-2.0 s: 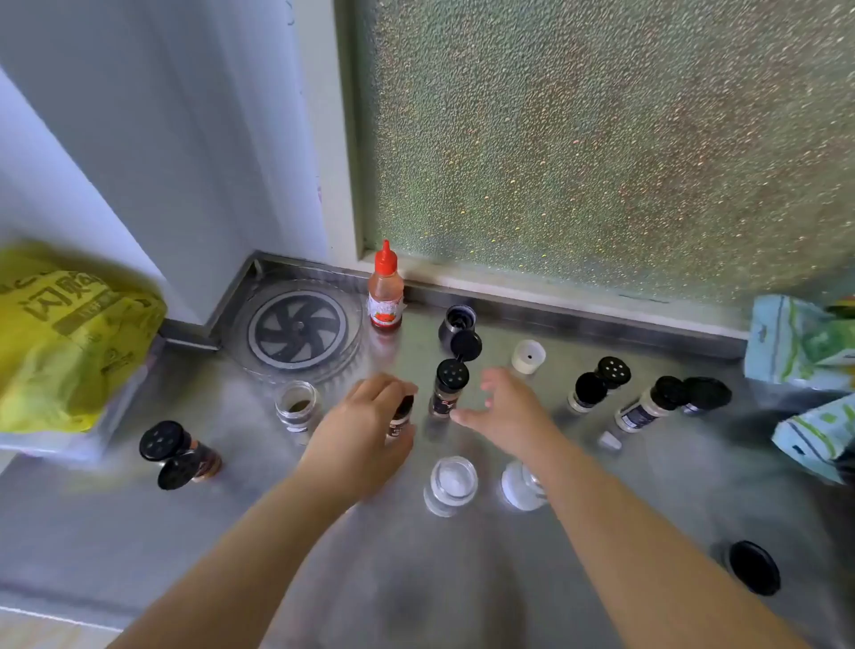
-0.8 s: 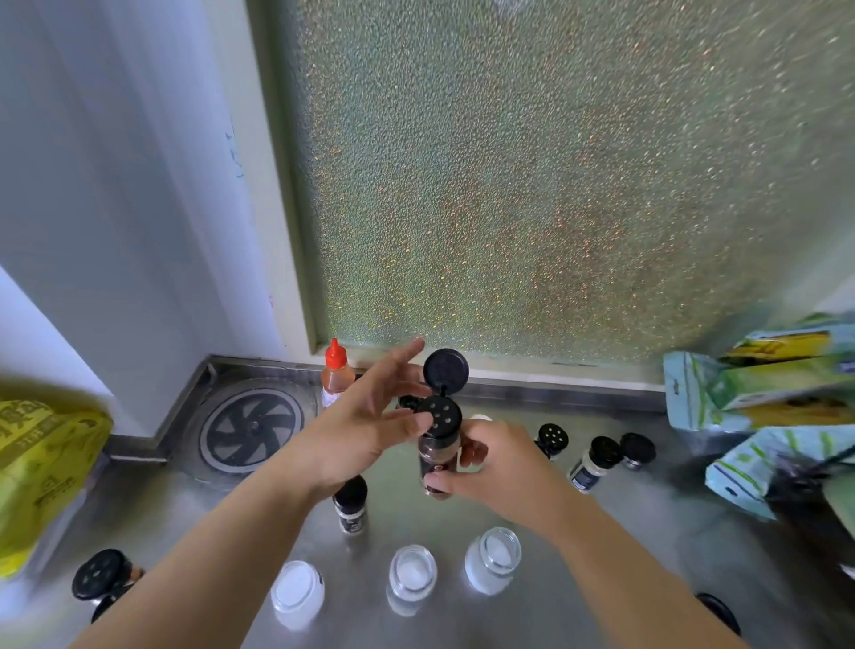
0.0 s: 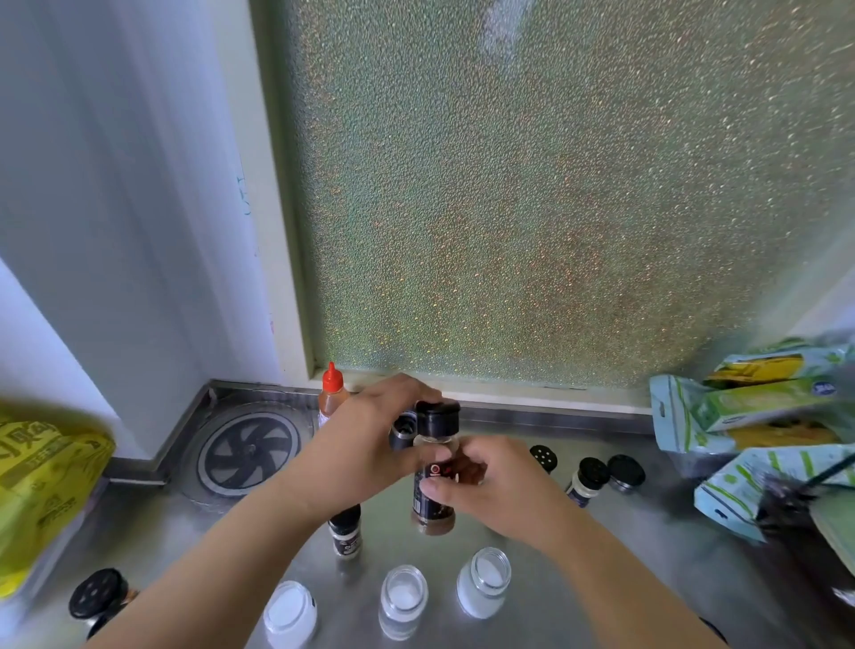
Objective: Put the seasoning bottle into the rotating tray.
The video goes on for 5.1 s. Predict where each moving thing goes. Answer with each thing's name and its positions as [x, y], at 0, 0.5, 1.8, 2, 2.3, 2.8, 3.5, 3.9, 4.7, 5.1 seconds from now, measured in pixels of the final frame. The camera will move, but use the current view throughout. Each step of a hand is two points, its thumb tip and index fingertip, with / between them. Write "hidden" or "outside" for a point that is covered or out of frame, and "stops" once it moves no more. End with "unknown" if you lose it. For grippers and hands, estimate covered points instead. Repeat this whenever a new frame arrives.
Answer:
brown spice shaker with black flip lid: [436, 468] [446, 452] [446, 494] [440, 486] [439, 419] [439, 434] [427, 429] [429, 437] [410, 428] [367, 424]
left hand: [451, 453]/[447, 400] [460, 400]/[432, 393] [441, 442]/[452, 427] [436, 435]/[446, 390] [458, 462]/[450, 428] [452, 465]/[450, 444] [439, 460]/[442, 447] [441, 469]/[434, 441] [418, 454]/[411, 430] [387, 456]/[380, 410]
right hand: [420, 482]/[432, 484] [431, 470]/[451, 460] [433, 515]/[469, 521] [419, 513]/[442, 509] [416, 467]/[426, 449] [434, 415]/[456, 410] [432, 441]/[437, 415] [429, 388]/[470, 461] [425, 406]/[417, 420] [382, 457]/[364, 390]

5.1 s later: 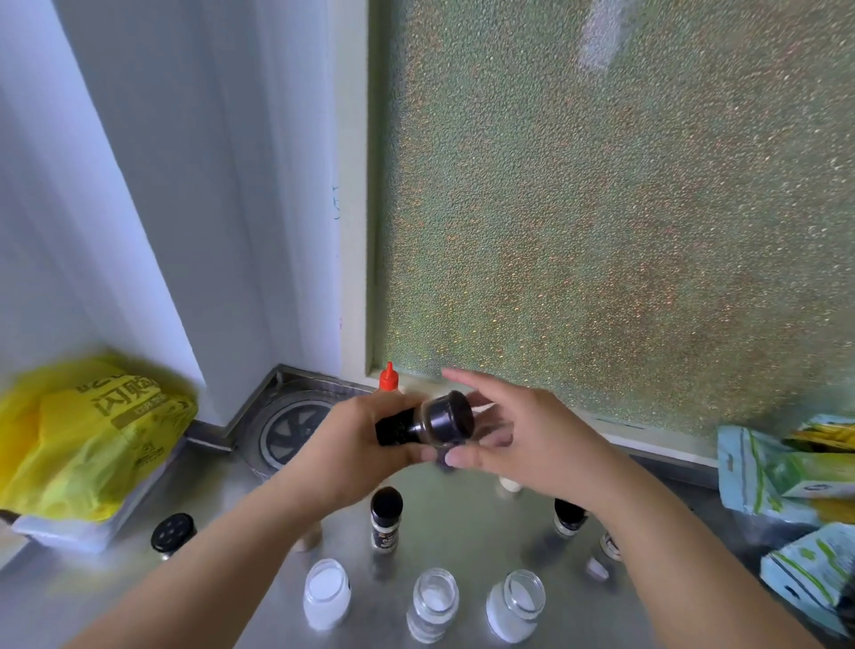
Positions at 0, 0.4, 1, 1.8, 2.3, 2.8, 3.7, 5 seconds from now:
brown spice shaker with black flip lid: [425, 422] [336, 417] [292, 441] [288, 446] stops
cream plastic jar lid: [510, 484] [510, 484] [510, 484] [510, 484] [502, 480] [450, 472] [409, 518] [461, 532]
clear jar of white seasoning: [326, 594] [326, 594] [326, 594] [326, 594] [326, 594] [326, 594] [326, 594] [338, 580]
left hand: [441, 453]/[440, 410] [351, 443]/[350, 402] [257, 448]/[256, 418] [418, 460]/[419, 430] [404, 490]/[410, 459] [372, 507]/[374, 472] [317, 615]/[298, 560] [355, 604]/[349, 550]
right hand: [439, 453]/[428, 388] [338, 434]/[337, 400] [291, 445]/[295, 432] [473, 472]/[478, 447] [510, 478]/[507, 473] [434, 487]/[429, 436] [392, 552]/[392, 494] [442, 556]/[447, 503]

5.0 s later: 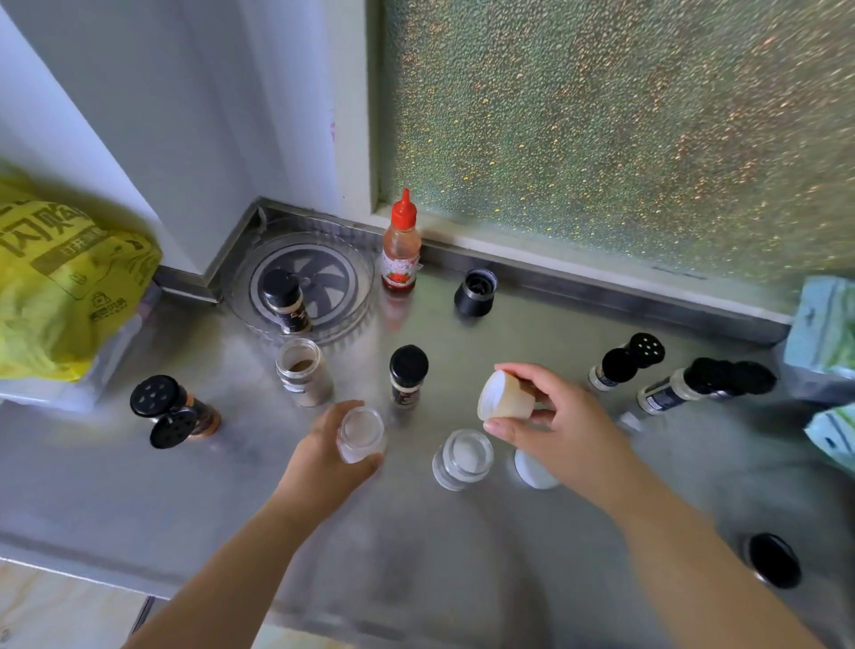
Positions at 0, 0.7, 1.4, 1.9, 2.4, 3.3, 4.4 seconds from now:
cream plastic jar lid: [506, 399] [460, 417] [415, 379] [418, 361] [419, 367] [380, 344] [325, 218]
clear jar of white seasoning: [359, 436] [388, 436] [364, 402] [361, 390] [351, 383] [319, 375] [303, 263]
left hand: [381, 460]/[369, 409] [420, 472]/[404, 402] [408, 436]/[381, 352] [414, 417]/[383, 330] [408, 416]/[378, 326] [389, 406]/[351, 318] [318, 287]/[280, 213]
right hand: [485, 425]/[490, 367] [444, 454]/[427, 379] [397, 425]/[386, 360] [387, 387]/[402, 356] [381, 313]/[388, 374] [367, 402]/[337, 299] [298, 251]/[328, 222]

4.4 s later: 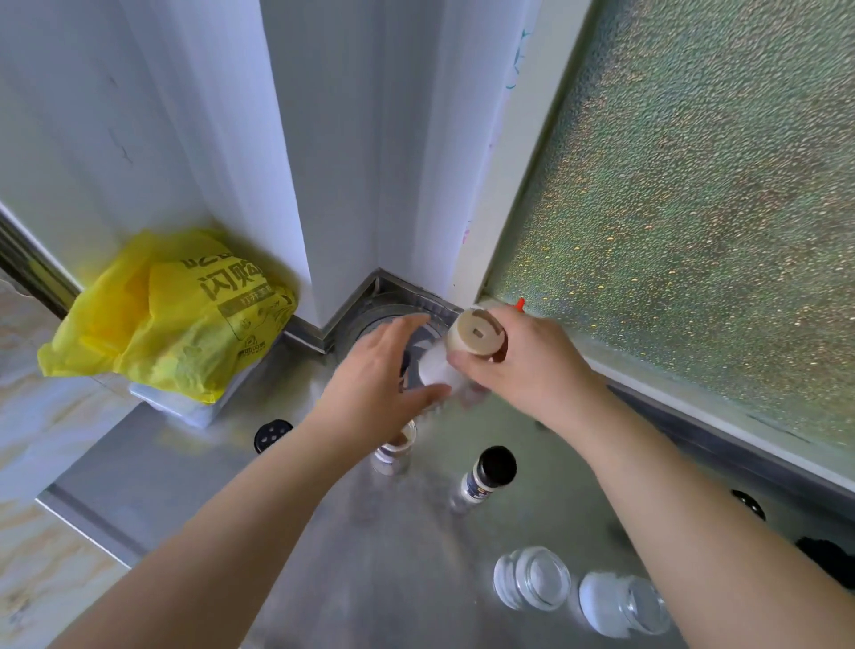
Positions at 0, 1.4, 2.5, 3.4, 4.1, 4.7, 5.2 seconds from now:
cream plastic jar lid: [476, 336] [428, 360] stops
clear jar of white seasoning: [444, 365] [420, 387] stops
pale spice bottle with black cap: [488, 475] [490, 472] [576, 422] [581, 447] [599, 427] [516, 416] [469, 338]
left hand: [449, 387]/[430, 316] [492, 504]/[487, 453] [605, 466]/[624, 436] [626, 516]/[617, 450] [625, 485]/[625, 418] [528, 467]/[524, 407] [429, 394]/[434, 365]
right hand: [444, 356]/[468, 331] [491, 486]/[489, 455] [583, 366]/[574, 383] [623, 495]/[590, 386] [645, 473]/[613, 401] [527, 432]/[517, 367] [474, 346]/[470, 314]

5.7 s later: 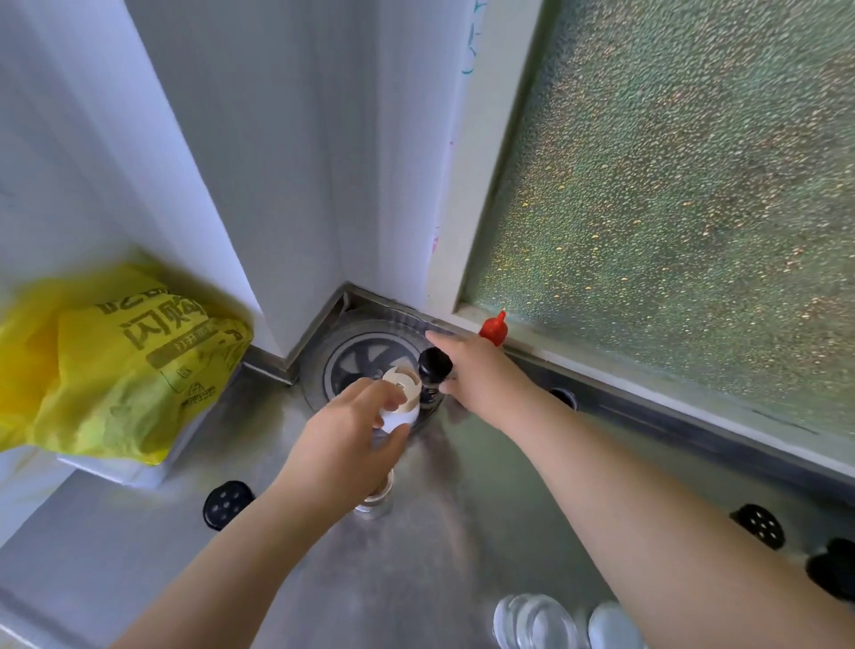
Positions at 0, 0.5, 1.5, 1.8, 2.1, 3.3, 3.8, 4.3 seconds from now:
sauce bottle with red nozzle: [493, 332] [493, 332] [531, 387] [652, 488] [773, 568] [840, 612] outside [785, 590]
left hand: [406, 421]/[404, 399] [513, 472]/[512, 448] [513, 470]/[501, 407] [623, 531]/[623, 464] [738, 606]/[708, 516] outside/[769, 537] outside/[829, 579] [746, 627]/[737, 536]
right hand: [444, 378]/[428, 328] [575, 461]/[570, 440] [505, 398]/[520, 365] [613, 510]/[628, 437] [773, 518]/[768, 460] outside/[818, 448] outside/[828, 463] [816, 631]/[791, 625]

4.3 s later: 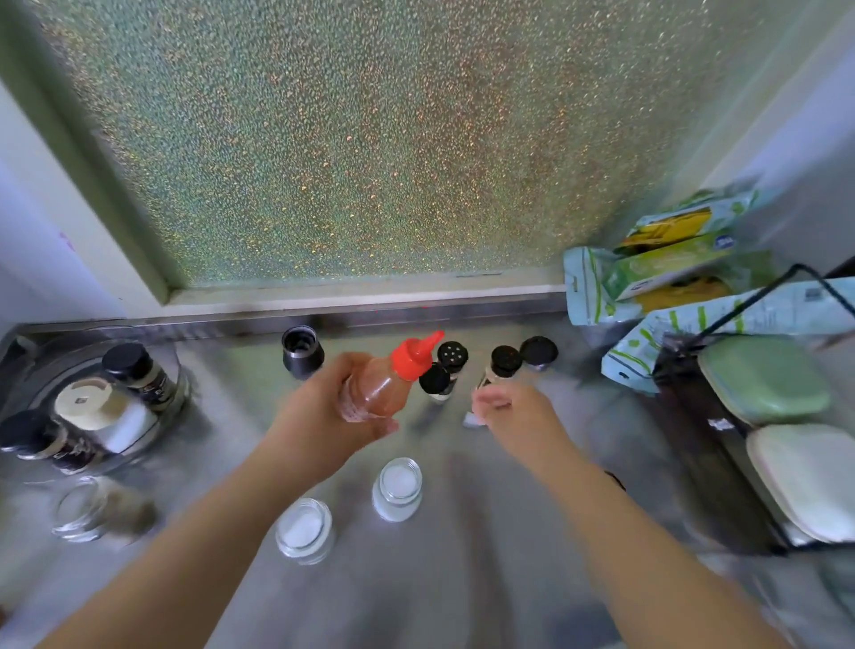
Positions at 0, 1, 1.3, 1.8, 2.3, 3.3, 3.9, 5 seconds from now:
sauce bottle with red nozzle: [382, 384] [362, 401] [335, 399] [290, 410] [265, 425] outside outside outside
small clear nozzle cap: [473, 419] [445, 373] [398, 384] [354, 389] [323, 400] outside outside outside
left hand: [398, 425]/[379, 367] [354, 441]/[354, 370] [321, 459]/[322, 372] [285, 465]/[275, 388] [273, 483]/[249, 401] outside outside outside
right hand: [477, 403]/[467, 408] [444, 378]/[432, 370] [402, 377]/[400, 394] [352, 381]/[367, 402] [323, 384]/[353, 405] outside outside outside

